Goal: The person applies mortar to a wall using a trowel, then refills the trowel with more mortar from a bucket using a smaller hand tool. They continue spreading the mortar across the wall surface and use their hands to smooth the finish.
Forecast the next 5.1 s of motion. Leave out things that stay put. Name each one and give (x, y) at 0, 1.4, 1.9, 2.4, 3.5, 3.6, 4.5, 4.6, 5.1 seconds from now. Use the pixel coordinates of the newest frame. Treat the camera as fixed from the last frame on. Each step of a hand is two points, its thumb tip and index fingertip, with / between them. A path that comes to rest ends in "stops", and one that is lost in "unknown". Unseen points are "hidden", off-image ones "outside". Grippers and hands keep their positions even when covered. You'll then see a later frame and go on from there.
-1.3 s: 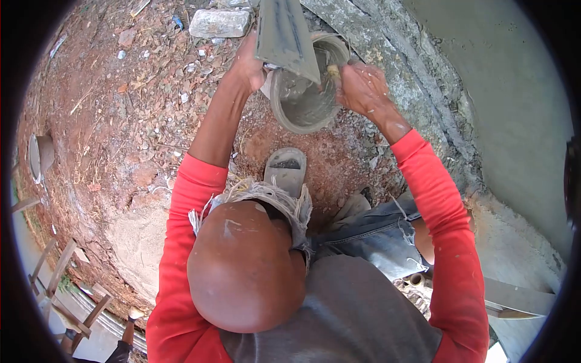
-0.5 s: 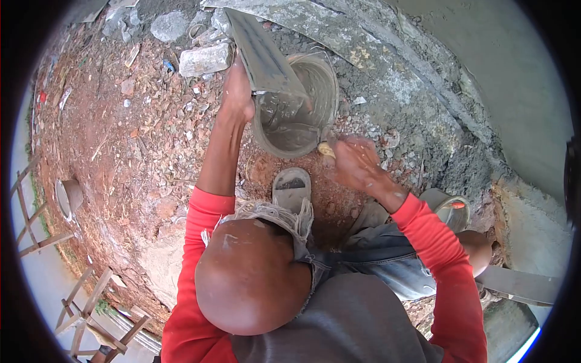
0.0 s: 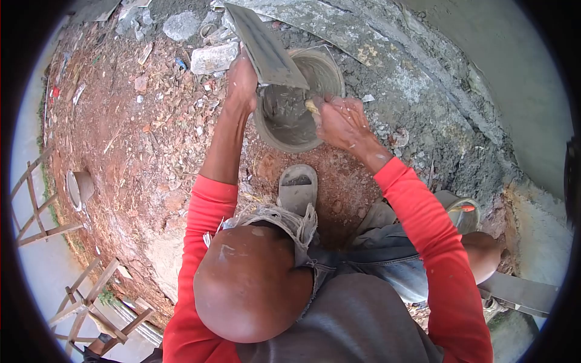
rectangular steel plastering trowel: (265, 50) (285, 55) (217, 44) (182, 108) (208, 113) (200, 106) (411, 28) (421, 34) hidden
small wooden-handled scoop trowel: (304, 102) (317, 114) (296, 111) (280, 76) (269, 90) (267, 97) (279, 92) stops
left hand: (253, 48)/(269, 50) (254, 48)/(277, 62) (197, 49)/(217, 47) (174, 113)/(183, 97) (184, 119)/(206, 95) (164, 121)/(185, 95) (405, 13)/(423, 12) (417, 25)/(434, 22) unknown
right hand: (323, 125)/(321, 111) (325, 115)/(337, 112) (309, 113)/(316, 124) (283, 88)/(286, 97) (265, 99)/(281, 108) (276, 100)/(286, 90) (524, 116)/(514, 113) (530, 128)/(521, 125) (522, 121)/(516, 118)

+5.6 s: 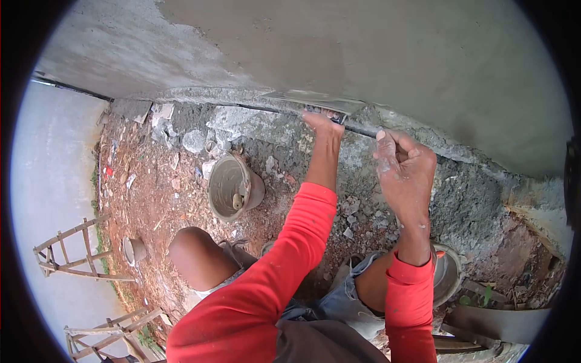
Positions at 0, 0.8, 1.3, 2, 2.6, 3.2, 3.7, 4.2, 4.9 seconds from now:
rectangular steel plastering trowel: (313, 102) (270, 90) (299, 56) hidden outside hidden hidden (394, 59) (274, 50)
left hand: (304, 103)/(316, 95) (249, 85)/(262, 70) (288, 61)/(299, 53) unknown
right hand: (380, 137)/(378, 142) (386, 133)/(385, 137) (375, 134)/(374, 142) (376, 163)/(375, 166) (388, 165)/(385, 163) (357, 187)/(362, 185) (368, 179)/(372, 180) (363, 195)/(369, 196) (374, 215)/(381, 213)

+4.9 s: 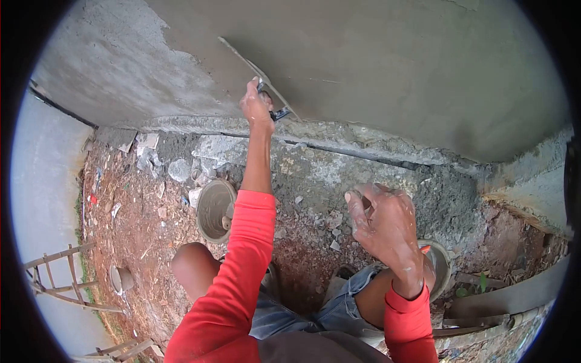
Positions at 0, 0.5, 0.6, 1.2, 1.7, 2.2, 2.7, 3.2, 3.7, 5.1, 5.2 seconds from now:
rectangular steel plastering trowel: (261, 78) (419, 52) outside (261, 52) (464, 65) (366, 80) outside (345, 22) (312, 67) outside outside
left hand: (254, 79)/(261, 88) (403, 46)/(373, 59) outside/(378, 8) (245, 54)/(265, 60) (466, 58)/(439, 68) (370, 78)/(348, 86) outside (323, 28)/(323, 53) (298, 72)/(309, 99) outside outside
right hand: (354, 201)/(361, 201) (364, 192)/(363, 191) (358, 193)/(357, 192) (368, 179)/(368, 187) (344, 191)/(350, 195) (330, 195)/(339, 196) (337, 189)/(342, 189) (326, 201)/(333, 199) (321, 212)/(327, 205) (321, 211)/(329, 208) (317, 213)/(323, 208)

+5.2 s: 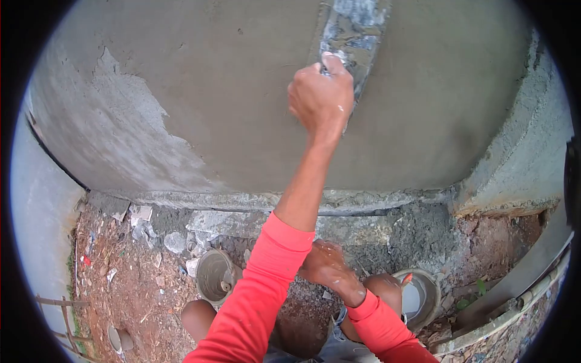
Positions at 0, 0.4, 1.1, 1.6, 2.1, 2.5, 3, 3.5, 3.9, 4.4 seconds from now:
rectangular steel plastering trowel: (350, 50) (361, 171) (165, 271) (190, 310) (201, 293) (204, 295) (214, 300) (190, 314) (183, 283) (189, 267)
small wooden-handled scoop trowel: (226, 282) (226, 282) (226, 282) (219, 283) (217, 294) (225, 300) (211, 301) (218, 279) (225, 281) (232, 282)
left hand: (329, 57)/(329, 86) (346, 166)/(331, 166) (154, 274)/(164, 271) (188, 320)/(190, 315) (199, 299)/(202, 296) (203, 301)/(204, 298) (211, 307)/(215, 303) (194, 327)/(197, 322) (182, 287)/(186, 284) (186, 268)/(193, 267)
right hand: (298, 261)/(302, 257) (298, 275)/(306, 271) (247, 292)/(253, 282) (217, 286)/(216, 279) (214, 302)/(208, 290) (221, 309)/(216, 298) (203, 308)/(209, 305) (215, 286)/(222, 284) (224, 296)/(232, 294) (236, 295)/(237, 288)

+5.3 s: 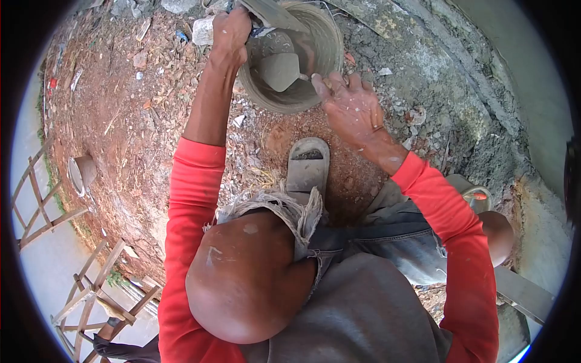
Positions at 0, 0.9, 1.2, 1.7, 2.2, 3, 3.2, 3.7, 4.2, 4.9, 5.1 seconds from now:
rectangular steel plastering trowel: (268, 11) outside outside outside outside outside outside outside outside outside (313, 5)
small wooden-handled scoop trowel: (300, 76) (336, 81) (338, 61) (322, 49) (296, 54) (304, 66) (304, 56) (317, 53) (314, 67) (318, 49) (319, 55)
left hand: (253, 2)/(264, 6) outside/(274, 1) outside outside/(258, 2) outside outside outside outside outside/(275, 0) outside/(278, 7) (276, 0)/(271, 8)
right hand: (333, 102)/(329, 87) (357, 119)/(357, 100) (364, 90)/(364, 77) (337, 64)/(343, 55) (313, 72)/(309, 67) (330, 88)/(329, 76) (324, 78)/(323, 70) (333, 81)/(334, 60) (339, 94)/(338, 77) (338, 64)/(337, 58) (337, 67)/(336, 57)

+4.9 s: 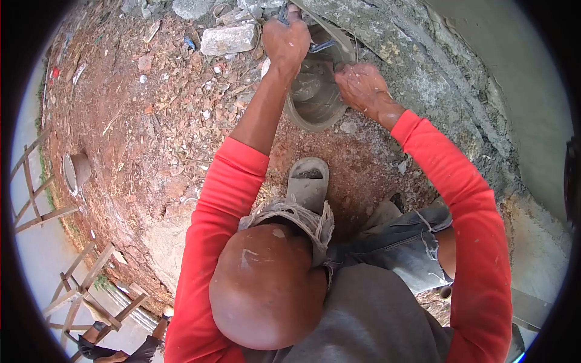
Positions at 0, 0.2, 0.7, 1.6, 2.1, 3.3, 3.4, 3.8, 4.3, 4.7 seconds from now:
rectangular steel plastering trowel: (318, 20) (326, 29) (325, 43) (231, 5) (184, 115) (241, 82) (242, 79) (243, 75) (251, 72) (205, 74)
small wooden-handled scoop trowel: (327, 73) (327, 78) (326, 82) (306, 102) (306, 91) (240, 79) (238, 86) (265, 84) (278, 48) (297, 80)
left hand: (294, 16)/(293, 27) (292, 20)/(285, 27) (291, 22)/(293, 28) (230, 6)/(242, 7) (164, 127)/(170, 110) (238, 82)/(266, 59) (242, 77)/(267, 58) (251, 72)/(268, 57) (252, 84)/(261, 65) (246, 126)/(245, 99)
right hand: (345, 88)/(344, 82) (343, 90)/(343, 81) (340, 81)/(342, 70) (317, 103)/(325, 118) (316, 90)/(329, 106) (265, 125)/(269, 103) (266, 141)/(268, 110) (300, 143)/(290, 92) (305, 82)/(287, 46) (327, 126)/(316, 85)

